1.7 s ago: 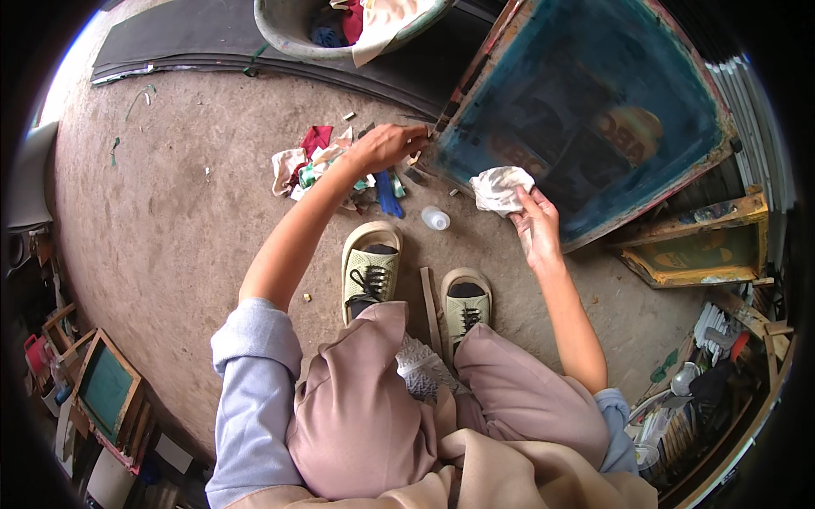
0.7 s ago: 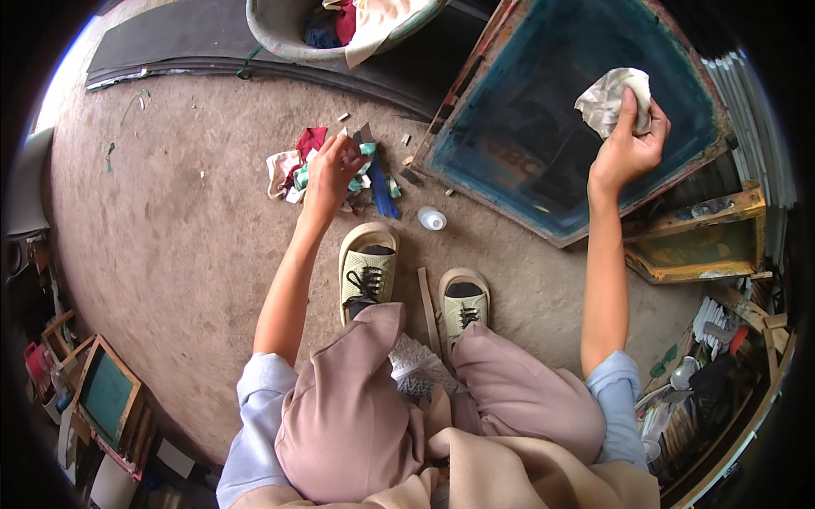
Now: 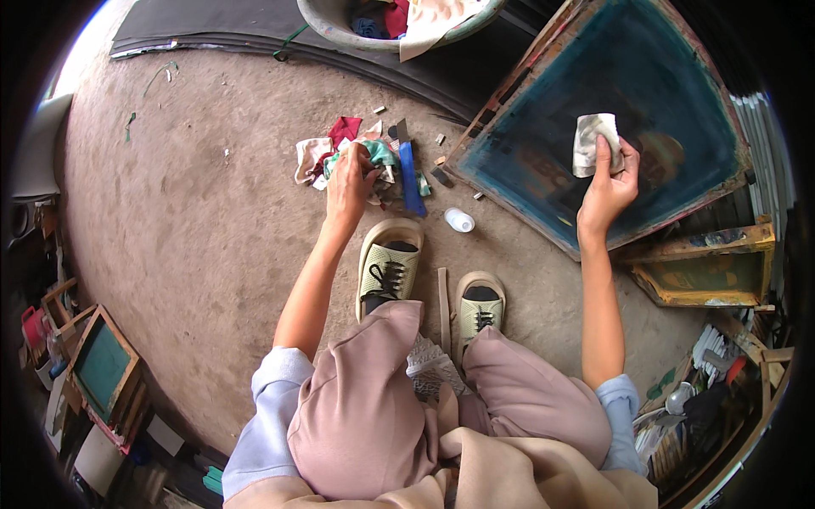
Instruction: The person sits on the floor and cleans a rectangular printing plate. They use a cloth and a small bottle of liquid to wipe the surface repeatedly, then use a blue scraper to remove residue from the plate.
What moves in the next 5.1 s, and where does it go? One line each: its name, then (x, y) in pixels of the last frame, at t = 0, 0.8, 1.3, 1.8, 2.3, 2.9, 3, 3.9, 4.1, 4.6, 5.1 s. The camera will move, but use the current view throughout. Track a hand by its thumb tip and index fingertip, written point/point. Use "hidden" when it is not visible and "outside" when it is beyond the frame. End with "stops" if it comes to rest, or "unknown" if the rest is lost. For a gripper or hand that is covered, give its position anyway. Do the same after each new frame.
stained white rag: (595, 144) (497, 168) (650, 100) (595, 120) (674, 81) (668, 89) (611, 93) (599, 122) (630, 77) (626, 118) (630, 130)
left hand: (379, 175)/(371, 156) (376, 175)/(371, 150) (478, 167)/(480, 119) (465, 153)/(478, 101) stops
right hand: (601, 139)/(608, 137) (518, 162)/(520, 157) (639, 105)/(657, 100) (542, 144)/(541, 103) (644, 76)/(645, 47) (608, 82)/(604, 75) (587, 96)/(583, 92) (565, 122)/(564, 118) (610, 95)/(610, 86) (593, 113)/(587, 103) (619, 129)/(617, 119)

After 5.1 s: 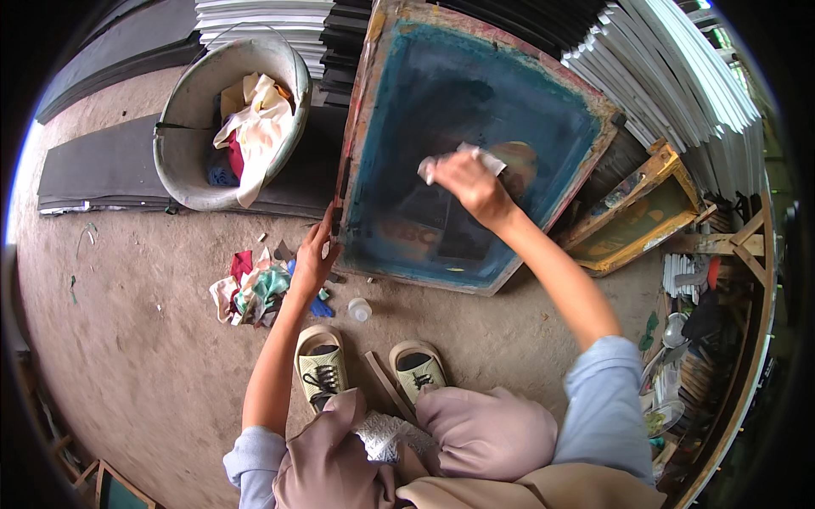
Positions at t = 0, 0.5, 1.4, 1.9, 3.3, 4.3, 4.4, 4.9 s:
stained white rag: (469, 159) (499, 148) (493, 136) (510, 117) (431, 76) (377, 141) (370, 222) (368, 212)
right hand: (459, 163)/(450, 158) (475, 159)/(463, 155) (479, 155)/(471, 145) (522, 95)/(517, 87) (421, 125)/(414, 86) (402, 164)/(389, 131) (393, 213)/(367, 192) (393, 206)/(370, 184)

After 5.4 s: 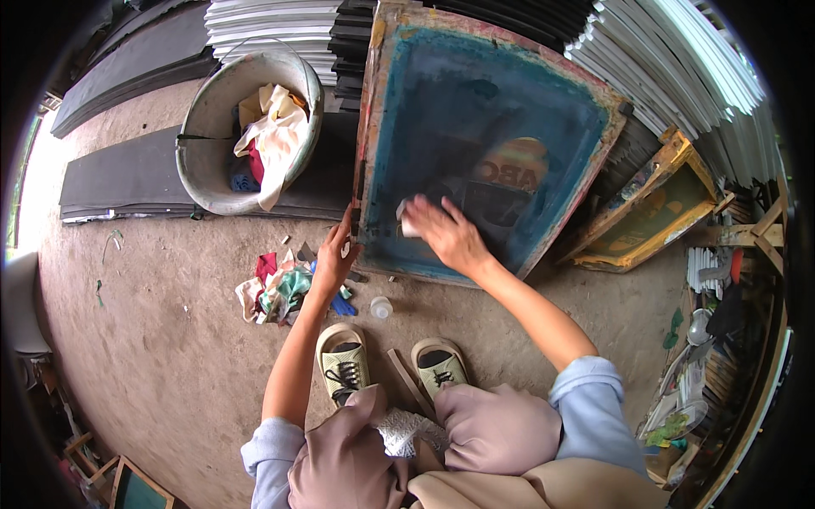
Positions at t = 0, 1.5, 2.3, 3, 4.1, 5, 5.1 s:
stained white rag: (407, 219) (406, 254) (416, 286) (403, 283) (421, 289) stops
small plastic bottle: (381, 308) (381, 308) (381, 308) (381, 308) (374, 308) (394, 296) (395, 297)
left hand: (356, 248)/(347, 205) (389, 259)/(382, 238) (409, 263)/(407, 263) (370, 279)/(354, 279) (381, 316)/(380, 293) (394, 314)/(385, 289) (394, 314)/(385, 291)
right hand: (433, 219)/(415, 197) (424, 252)/(420, 249) (428, 284)/(421, 265) (410, 271)/(409, 269) (417, 285)/(417, 281) (422, 286)/(411, 276) (421, 287)/(409, 278)

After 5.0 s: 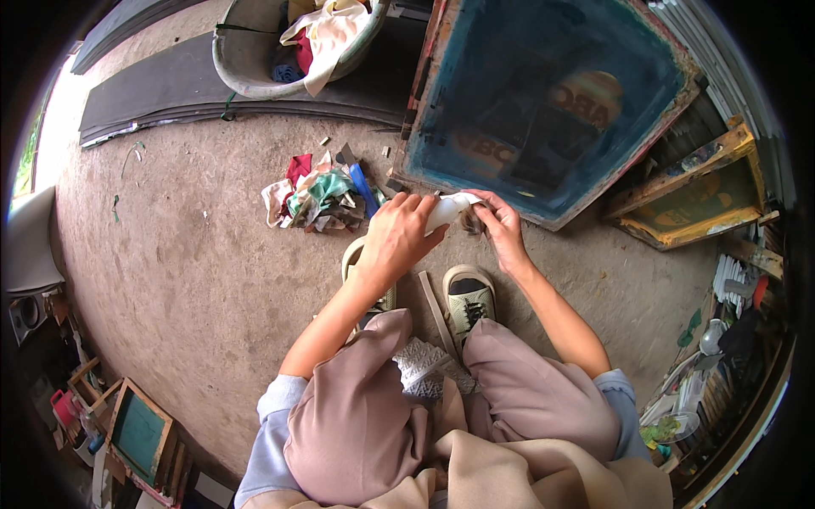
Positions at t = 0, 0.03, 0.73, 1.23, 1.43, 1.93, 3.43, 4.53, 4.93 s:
stained white rag: (471, 214) (472, 215) (474, 213) (543, 98) (514, 104) (507, 75) (582, 45) (603, 38) (526, 91)
small plastic bottle: (443, 210) (445, 212) (447, 208) (419, 230) stops
left hand: (440, 230)/(434, 201) (440, 230)/(435, 203) (442, 228)/(438, 201) (424, 241)/(429, 217) (425, 245)/(428, 220) (419, 213)/(412, 186) (402, 179)/(394, 151) stops
right hand: (474, 206)/(463, 193) (473, 207)/(462, 195) (484, 203)/(471, 193) (541, 102)/(546, 92) (515, 116)/(509, 108) (501, 99)/(490, 92) (575, 68)/(568, 57) (587, 58)/(578, 43) (551, 88)/(542, 77)

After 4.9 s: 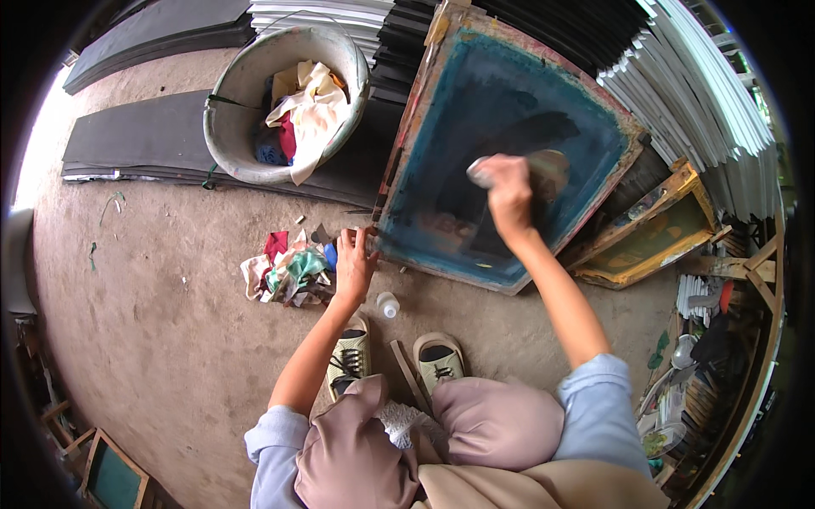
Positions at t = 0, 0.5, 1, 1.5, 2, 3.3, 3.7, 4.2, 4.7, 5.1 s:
stained white rag: (481, 173) (423, 210) (416, 218) (413, 189) (411, 190) (350, 266) (341, 273) (341, 273) (341, 273) hidden
pale cream cloth: (313, 134) (313, 134) (313, 134) (313, 134) (313, 134) (313, 134) (313, 134) (315, 132) (323, 132) (540, 153)
left hand: (372, 253)/(367, 228) (365, 250)/(368, 231) (367, 244)/(368, 229) (368, 246)/(369, 231) (367, 246)/(368, 231) (353, 267)/(348, 256) (320, 257)/(315, 246) (296, 227)/(296, 218) (285, 209)/(288, 200) (371, 202)/(375, 192)
right hand: (504, 167)/(496, 158) (440, 212)/(431, 208) (418, 221)/(408, 217) (418, 205)/(411, 198) (415, 213)/(410, 211) (365, 211)/(357, 189) (311, 160)/(306, 149) (312, 175)/(303, 160) (367, 93)/(354, 96) (578, 135)/(568, 129)

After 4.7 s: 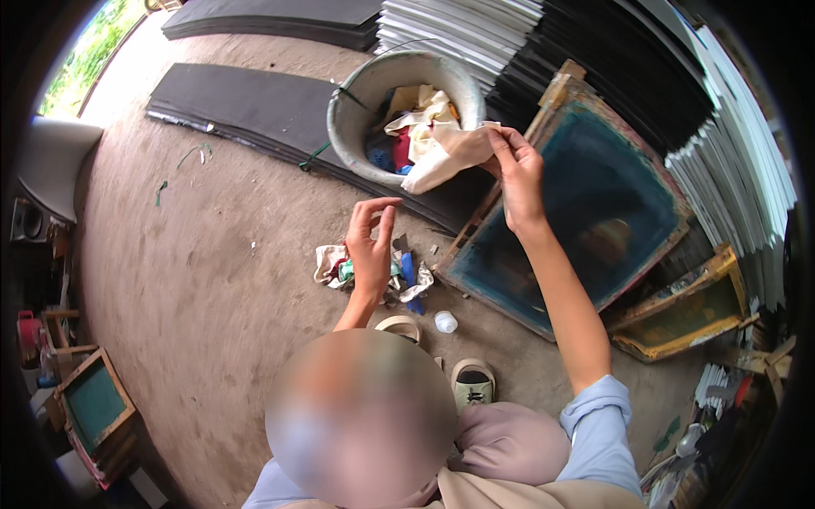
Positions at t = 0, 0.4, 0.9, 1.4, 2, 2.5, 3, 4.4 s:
pale cream cloth: (448, 154) (612, 218) (553, 208) (574, 178) (569, 183) (543, 214) (592, 215) (592, 191)
left hand: (395, 209)/(398, 202) (469, 225)/(474, 218) (457, 233)/(460, 225) (456, 230)/(456, 218) (461, 239)/(457, 212) stops
right hand: (492, 133)/(479, 133) (644, 208)/(637, 202) (533, 241)/(539, 216) (567, 208)/(573, 185) (563, 211)/(574, 186) (545, 235)/(553, 205) (584, 226)/(591, 203) (593, 204)/(593, 182)

